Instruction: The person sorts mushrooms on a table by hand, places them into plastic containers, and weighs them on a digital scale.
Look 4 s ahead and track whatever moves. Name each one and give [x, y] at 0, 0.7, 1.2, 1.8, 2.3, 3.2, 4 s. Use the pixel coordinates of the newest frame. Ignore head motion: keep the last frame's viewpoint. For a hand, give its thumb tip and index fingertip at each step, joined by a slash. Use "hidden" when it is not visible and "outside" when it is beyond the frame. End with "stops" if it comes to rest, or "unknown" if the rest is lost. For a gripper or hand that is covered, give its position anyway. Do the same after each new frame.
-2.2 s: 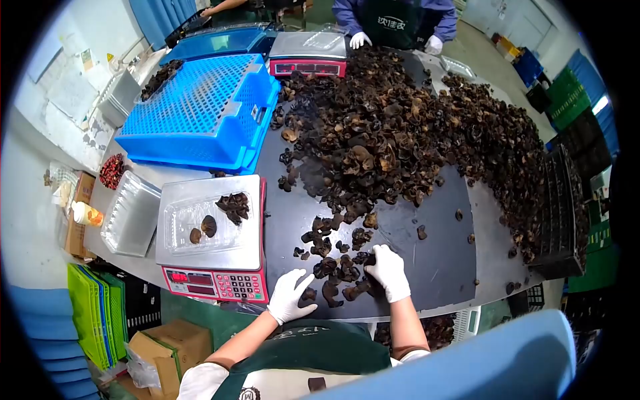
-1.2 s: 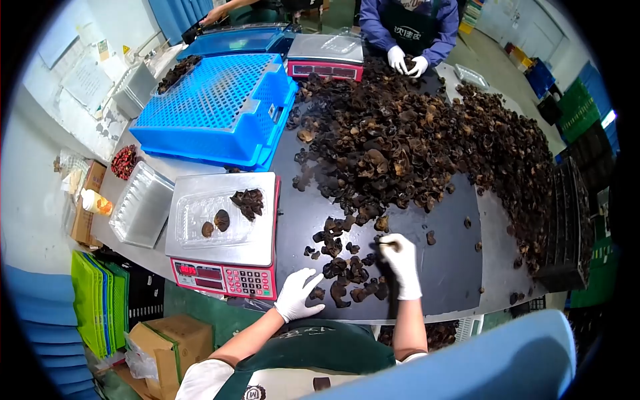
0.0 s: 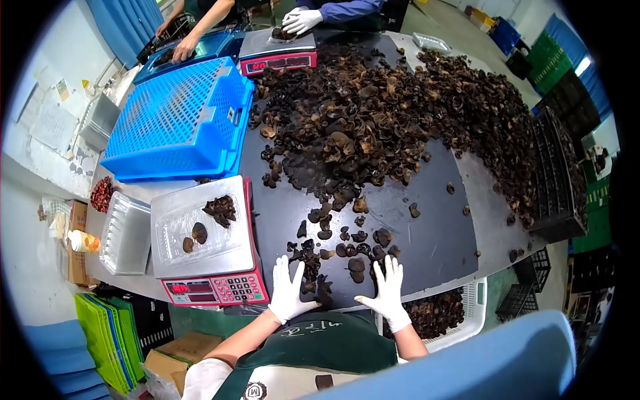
double handful of dark mushrooms: [342, 262] [339, 253] [304, 252] [200, 224] [196, 232] stops
small handful of dark mushrooms: hidden hidden hidden [278, 239] [308, 232] [301, 228] [165, 238]
left hand: [319, 304]/[299, 260] [323, 272]/[326, 267] [267, 246]/[279, 239] [182, 249]/[180, 240] [158, 243]/[155, 229] [176, 208]/[176, 201] [183, 308]/[192, 316]
right hand: [357, 297]/[376, 261] [369, 244]/[370, 237] [340, 226]/[329, 229] [193, 245]/[187, 231] [312, 203]/[318, 191] [316, 206]/[299, 210] [189, 243]/[180, 214]

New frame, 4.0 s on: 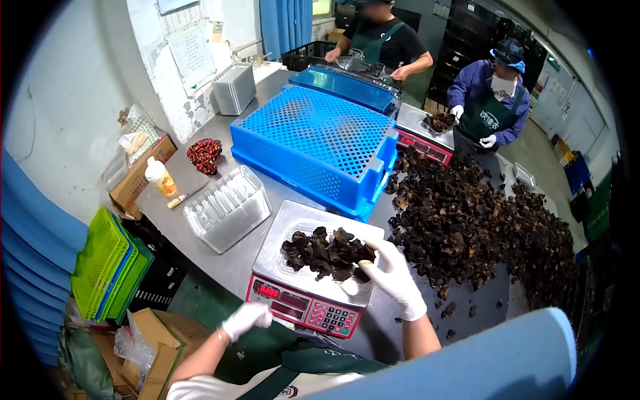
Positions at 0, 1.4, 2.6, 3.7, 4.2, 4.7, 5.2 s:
left hand: [265, 310]/[267, 321] [266, 355]/[273, 361] [283, 360]/[284, 356] [293, 351]/[289, 352] [414, 321]/[419, 311] [450, 292]/[462, 282] [431, 297]/[426, 299]
right hand: [361, 267]/[364, 241] [406, 315]/[401, 306] [522, 304]/[512, 271] [467, 302]/[466, 289] [430, 326]/[431, 322] [459, 306]/[464, 297] [477, 307]/[479, 306]

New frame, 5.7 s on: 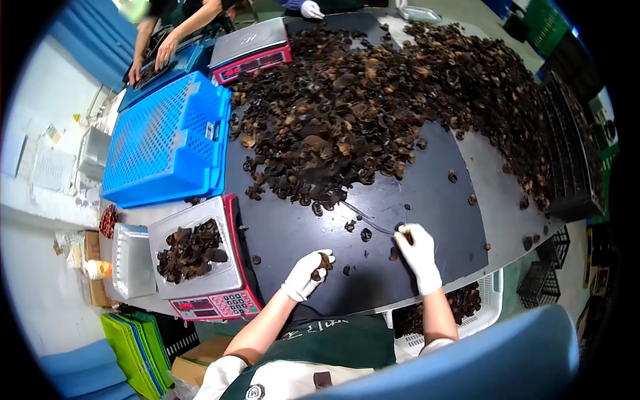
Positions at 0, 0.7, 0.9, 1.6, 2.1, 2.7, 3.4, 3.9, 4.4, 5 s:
clear plastic tray: [190, 253] [190, 253] [190, 253] [190, 253] [190, 253] [196, 250] [173, 179] [127, 133] stops
clear plastic tray: hidden hidden hidden hidden hidden hidden hidden hidden [136, 259] [118, 245]
double handful of dark mushrooms: [187, 254] [187, 254] [187, 254] [187, 254] [187, 254] [187, 254] [164, 182] [127, 133] stops
few dark mushroom pieces: [322, 266] [316, 264] [324, 248] [184, 264] hidden hidden hidden hidden hidden hidden
left hand: [320, 256]/[328, 252] [326, 213]/[322, 207] [324, 247]/[325, 243] [171, 273]/[171, 266] [235, 259]/[235, 246] [158, 282]/[151, 275] [135, 222]/[135, 216] [120, 211]/[113, 204] [129, 273]/[127, 271] [121, 272]/[120, 269]
right hand: [396, 235]/[402, 231] [361, 241]/[365, 237] [397, 234]/[400, 231] [216, 265]/[209, 258] [258, 224]/[255, 227] [238, 248]/[238, 232] [186, 162]/[189, 154] [210, 189]/[208, 186] [346, 217]/[340, 210] [304, 281]/[305, 266]

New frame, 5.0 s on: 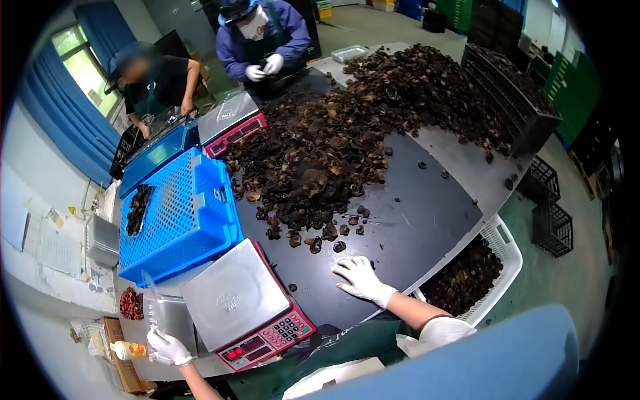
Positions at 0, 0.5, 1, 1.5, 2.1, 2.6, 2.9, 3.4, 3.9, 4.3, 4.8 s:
clear plastic tray: [152, 310] [226, 303] stops
double handful of dark mushrooms: hidden hidden hidden [330, 192] [339, 209] [343, 242] [343, 261] [348, 265] [352, 277] stops
left hand: [162, 332]/[160, 329] [236, 328]/[230, 321] [274, 218]/[256, 217] [302, 196]/[291, 186] [324, 217]/[312, 205] [322, 258]/[315, 246] [344, 274]/[340, 260] [338, 289]/[322, 273] [326, 276]/[319, 263] [339, 295]/[327, 273] [343, 311]/[318, 270]
right hand: [341, 282]/[338, 269] [469, 250]/[470, 245] [413, 212]/[414, 202] [346, 181]/[351, 159] [355, 204]/[357, 180] [365, 249]/[360, 229] [359, 277]/[344, 254] [381, 276]/[372, 252] [377, 261]/[373, 252] [375, 292]/[367, 267] [383, 302]/[375, 264]

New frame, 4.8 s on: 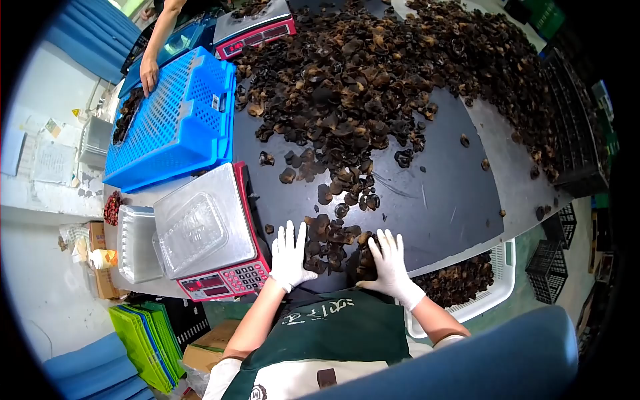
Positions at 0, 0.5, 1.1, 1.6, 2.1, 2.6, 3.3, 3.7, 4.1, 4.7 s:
double handful of dark mushrooms: [337, 248] [324, 250] [172, 246] [178, 238] [208, 226] stops
small handful of brown mushrooms: hidden hidden hidden hidden hidden [322, 215] [415, 230] [417, 220] [411, 220] hidden
left hand: [315, 276]/[301, 222] [316, 259]/[318, 229] [178, 258]/[163, 231] [180, 264]/[151, 235] [208, 250]/[182, 217] [265, 250]/[249, 221] [306, 181]/[302, 177] [302, 174]/[300, 173] [306, 185]/[304, 181] [372, 220]/[379, 207]
right hand: [361, 284]/[369, 239] [322, 258]/[317, 238] [184, 256]/[161, 235] [251, 167]/[253, 147] [304, 203]/[307, 200] [329, 227]/[326, 220] [423, 214]/[417, 212] [424, 204]/[414, 198] [420, 204]/[411, 200] [503, 257]/[504, 252]

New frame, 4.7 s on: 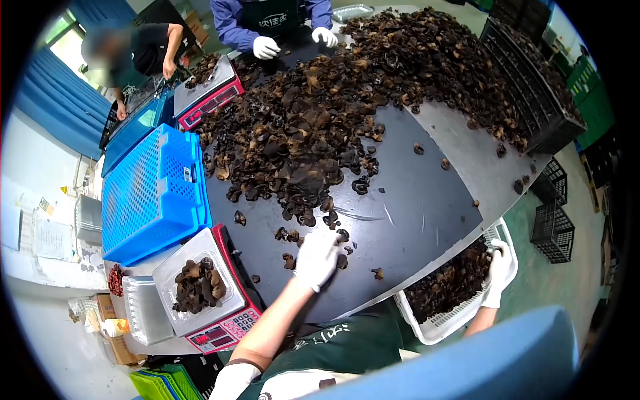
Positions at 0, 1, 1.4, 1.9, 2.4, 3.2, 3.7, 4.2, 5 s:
clear plastic tray: [197, 286] [197, 286] [197, 286] [197, 286] [197, 286] [197, 286] [197, 286] [191, 294] [183, 298]
double handful of dark mushrooms: [199, 286] [199, 286] [199, 286] [199, 286] [199, 286] [199, 286] [187, 287] [177, 301] [181, 298]
few dark mushroom pieces: [319, 276] [319, 276] [319, 276] [321, 276] [307, 287] [181, 318] hidden hidden hidden
left hand: [338, 251]/[340, 238] [293, 225]/[293, 216] [304, 222]/[301, 221] [331, 288]/[326, 274] [299, 285]/[306, 279] [171, 321]/[173, 314] [162, 302]/[161, 294] [152, 308]/[147, 298] [199, 311]/[166, 284]
right hand: [485, 245]/[484, 240] [341, 236]/[342, 224] [345, 243]/[348, 237] [356, 243]/[358, 241] [342, 265]/[345, 260] [243, 271]/[242, 264] [180, 314]/[158, 297] [199, 301]/[176, 274] [180, 294]/[173, 284]

